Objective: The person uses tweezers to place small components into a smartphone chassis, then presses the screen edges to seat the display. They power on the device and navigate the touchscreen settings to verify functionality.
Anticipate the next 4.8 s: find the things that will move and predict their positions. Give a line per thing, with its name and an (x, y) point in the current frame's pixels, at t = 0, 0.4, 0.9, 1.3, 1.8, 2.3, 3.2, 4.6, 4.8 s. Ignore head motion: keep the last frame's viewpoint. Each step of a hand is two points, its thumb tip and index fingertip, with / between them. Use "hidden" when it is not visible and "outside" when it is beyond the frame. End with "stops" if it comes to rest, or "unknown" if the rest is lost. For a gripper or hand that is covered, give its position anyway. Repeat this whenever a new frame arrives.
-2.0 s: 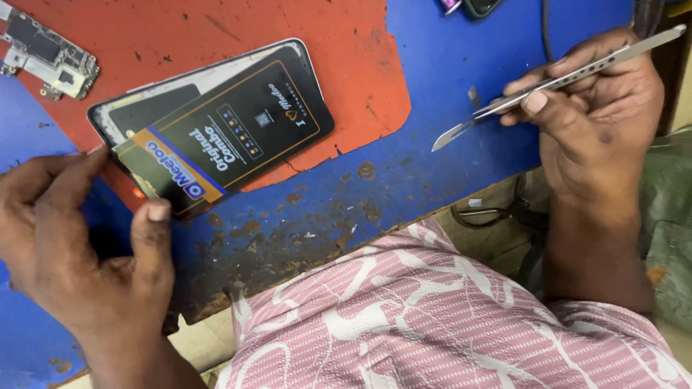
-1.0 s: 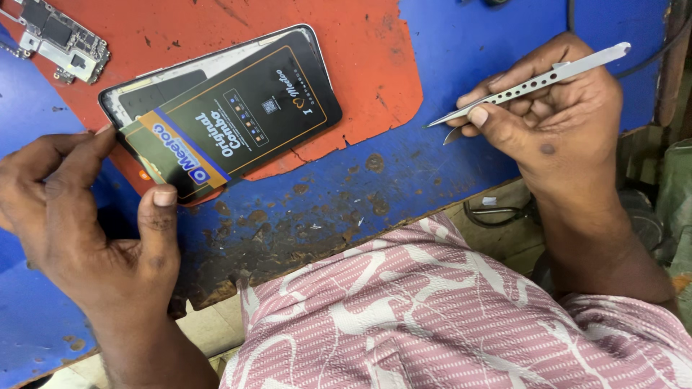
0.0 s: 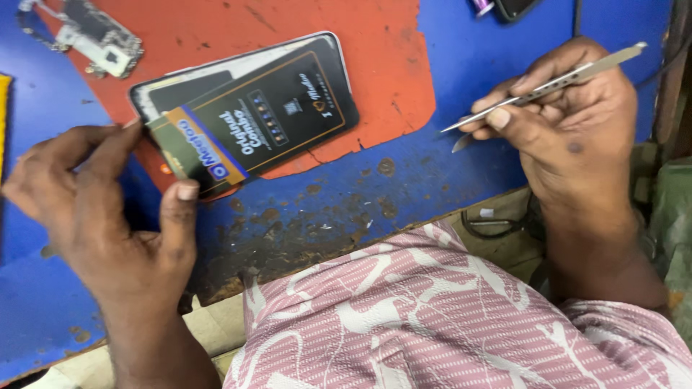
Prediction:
metal tweezers: (549, 86) (416, 30) (133, 74) (153, 66) (139, 68) (145, 73) (141, 73) (118, 63) (109, 63)
phone display with printed film: (253, 121) (241, 155) (228, 167) (230, 162) (236, 161) (235, 162) (235, 162) (223, 155) (223, 155)
left hand: (191, 190)/(137, 152) (219, 194)/(155, 148) (231, 213)/(177, 163) (236, 213)/(183, 161) (240, 213)/(188, 161) (239, 211)/(189, 164) (237, 205)/(182, 158) (149, 139)/(127, 118) (151, 133)/(130, 120)
right hand: (499, 104)/(531, 84) (460, 10)/(449, 16) (230, 82)/(230, 68) (243, 84)/(244, 69) (239, 91)/(241, 75) (242, 96)/(244, 78) (236, 97)/(239, 79) (221, 92)/(228, 70) (217, 90)/(228, 69)

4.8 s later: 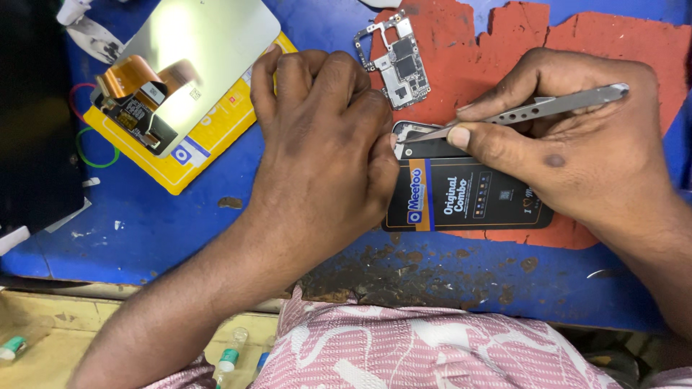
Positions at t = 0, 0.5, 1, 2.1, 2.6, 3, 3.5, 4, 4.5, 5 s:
metal tweezers: (519, 115) (521, 116) (568, 93) (647, 79) (624, 120) outside stops
phone display with printed film: (468, 194) (468, 194) (468, 194) (468, 194) (479, 197) (487, 205) (483, 193) (483, 192) (478, 188) (474, 174)
white smartphone chassis: (435, 146) (435, 146) (435, 146) (435, 146) (435, 146) (435, 146) (448, 157) (462, 167) (475, 177) (473, 161)
left hand: (383, 141)/(378, 125) (387, 150)/(374, 123) (381, 144)/(375, 124) (364, 181)/(388, 148) (402, 230)/(418, 160) (409, 229)/(453, 164) (418, 214)/(466, 131) (421, 206)/(447, 113) (409, 186)/(465, 105) (447, 163)/(424, 51)
right hand: (463, 134)/(480, 123) (464, 136)/(481, 122) (501, 109)/(524, 101) (631, 75)/(626, 72) (620, 140)/(643, 114) (553, 198)/(574, 175) (500, 237)/(510, 181) (503, 239)/(512, 183) (502, 194)/(534, 118) (506, 180)/(506, 146)

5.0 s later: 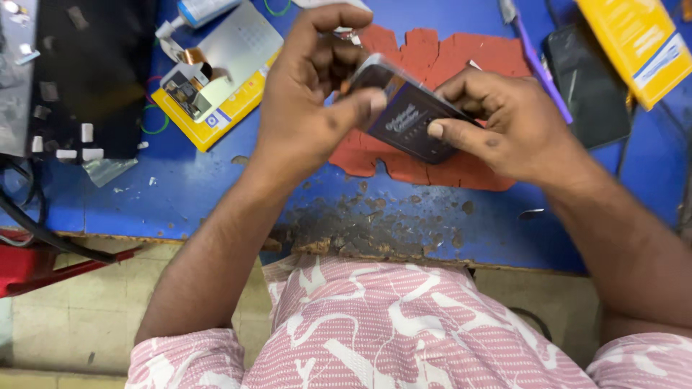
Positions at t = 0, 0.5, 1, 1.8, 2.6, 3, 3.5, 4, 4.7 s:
phone display with printed film: (409, 112) (412, 93) (412, 100) (402, 95) (391, 95) (395, 113) (389, 106) (392, 110) (426, 159)
white smartphone chassis: (409, 110) (412, 90) (411, 98) (401, 94) (392, 93) (396, 110) (391, 103) (394, 107) (425, 157)
left hand: (389, 98)/(368, 24) (421, 50)/(436, 10) (423, 64)/(435, 29) (402, 50)/(413, 17) (396, 49)/(405, 21) (408, 70)/(417, 39) (401, 60)/(413, 32) (403, 63)/(416, 36) (450, 134)/(453, 118)
right hand: (434, 131)/(432, 110) (437, 124)/(442, 109) (435, 131)/(441, 114) (444, 130)/(468, 81) (445, 135)/(476, 79) (442, 136)/(444, 74) (434, 136)/(440, 91) (413, 166)/(404, 144) (454, 110)/(460, 85)

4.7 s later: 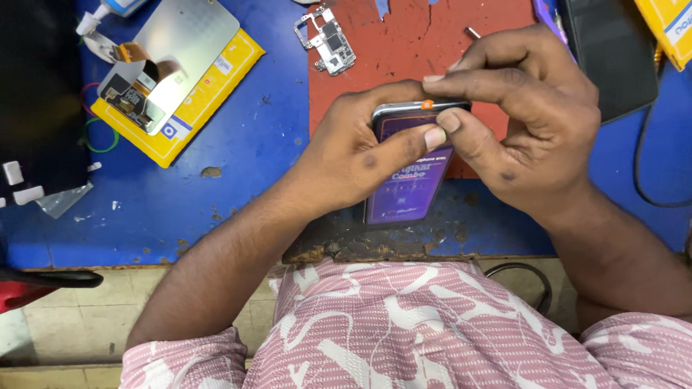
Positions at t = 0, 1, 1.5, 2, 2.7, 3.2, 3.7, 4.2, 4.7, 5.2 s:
phone display with printed film: (411, 168) (409, 166) (410, 161) (404, 156) (415, 159) (418, 160) (418, 163) (413, 158) (383, 109) (371, 100)
white smartphone chassis: (411, 162) (409, 162) (410, 156) (404, 151) (416, 154) (419, 156) (418, 159) (413, 154) (382, 106) (371, 96)
left hand: (437, 138)/(442, 115) (429, 138)/(445, 103) (416, 132)/(442, 85) (409, 126)/(432, 90) (435, 126)/(438, 111) (436, 126)/(427, 119) (434, 128)/(427, 119) (429, 120)/(422, 116) (377, 59)/(377, 49) (352, 48)/(361, 35)
right hand: (440, 112)/(447, 82) (436, 106)/(448, 100) (426, 111)/(425, 107) (435, 113)/(416, 104) (496, 96)/(484, 72) (474, 95)/(469, 83) (476, 96)/(474, 89) (481, 86)/(464, 80) (445, 115)/(455, 77) (426, 137)/(437, 83)

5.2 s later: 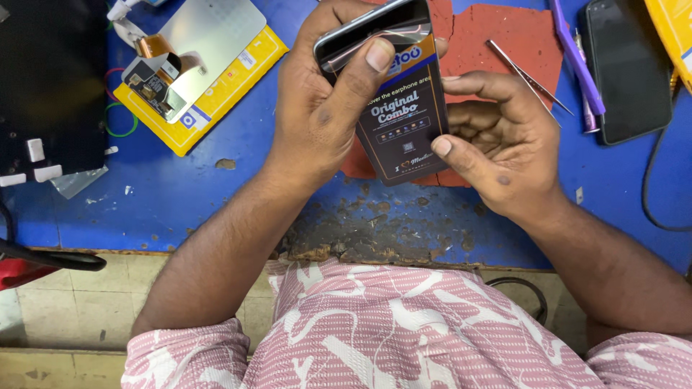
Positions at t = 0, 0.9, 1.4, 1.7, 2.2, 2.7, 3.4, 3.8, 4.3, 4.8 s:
phone display with printed film: (391, 99) (396, 101) (394, 101) (393, 101) (395, 108) (396, 105) (412, 136) (403, 116) (431, 110) (492, 76)
white smartphone chassis: (391, 96) (395, 98) (392, 99) (391, 99) (393, 105) (395, 103) (412, 132) (401, 113) (427, 110) (473, 83)
left hand: (381, 47)/(389, 37) (381, 53)/(386, 39) (379, 50)/(381, 33) (379, 46)/(379, 32) (391, 52)/(391, 40) (391, 48)/(393, 28) (420, 91)/(419, 82) (402, 67)/(400, 59) (432, 147)/(439, 21) (485, 163)/(518, 14)
right hand: (441, 140)/(454, 88) (443, 137)/(450, 95) (452, 120)/(459, 89) (410, 186)/(393, 165) (442, 139)/(453, 83) (434, 131)/(441, 94) (458, 127)/(494, 90) (440, 139)/(474, 105) (477, 122)/(506, 99) (444, 150)/(503, 42)

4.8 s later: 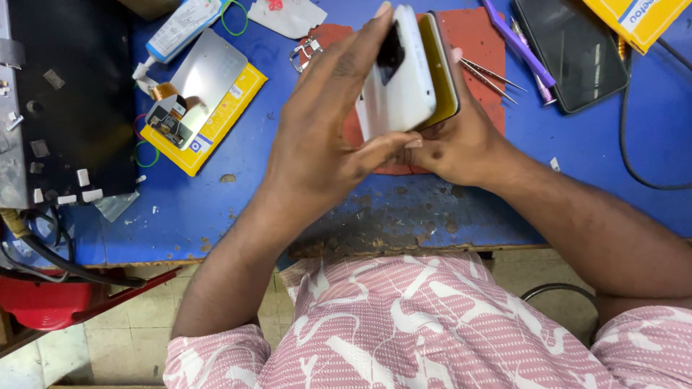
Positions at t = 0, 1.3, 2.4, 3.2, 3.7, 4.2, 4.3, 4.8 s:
metal tweezers: (483, 75) (483, 75) (483, 75) (462, 84) (446, 92) (374, 92) stops
phone display with printed film: (439, 70) (379, 101) (398, 121) stops
white smartphone chassis: (395, 81) (377, 145) (389, 155) stops
left hand: (411, 146)/(367, 24) (350, 177)/(310, 104) (307, 168)/(297, 144) (306, 159)/(306, 144) (311, 168)/(311, 153) (319, 190)/(317, 159) (319, 189)/(318, 159) (323, 191)/(323, 161)
right hand: (394, 144)/(420, 42) (375, 143)/(386, 71) (531, 128)/(541, 103) (510, 84)/(513, 76) (419, 114)/(425, 98) (360, 108)/(361, 90) stops

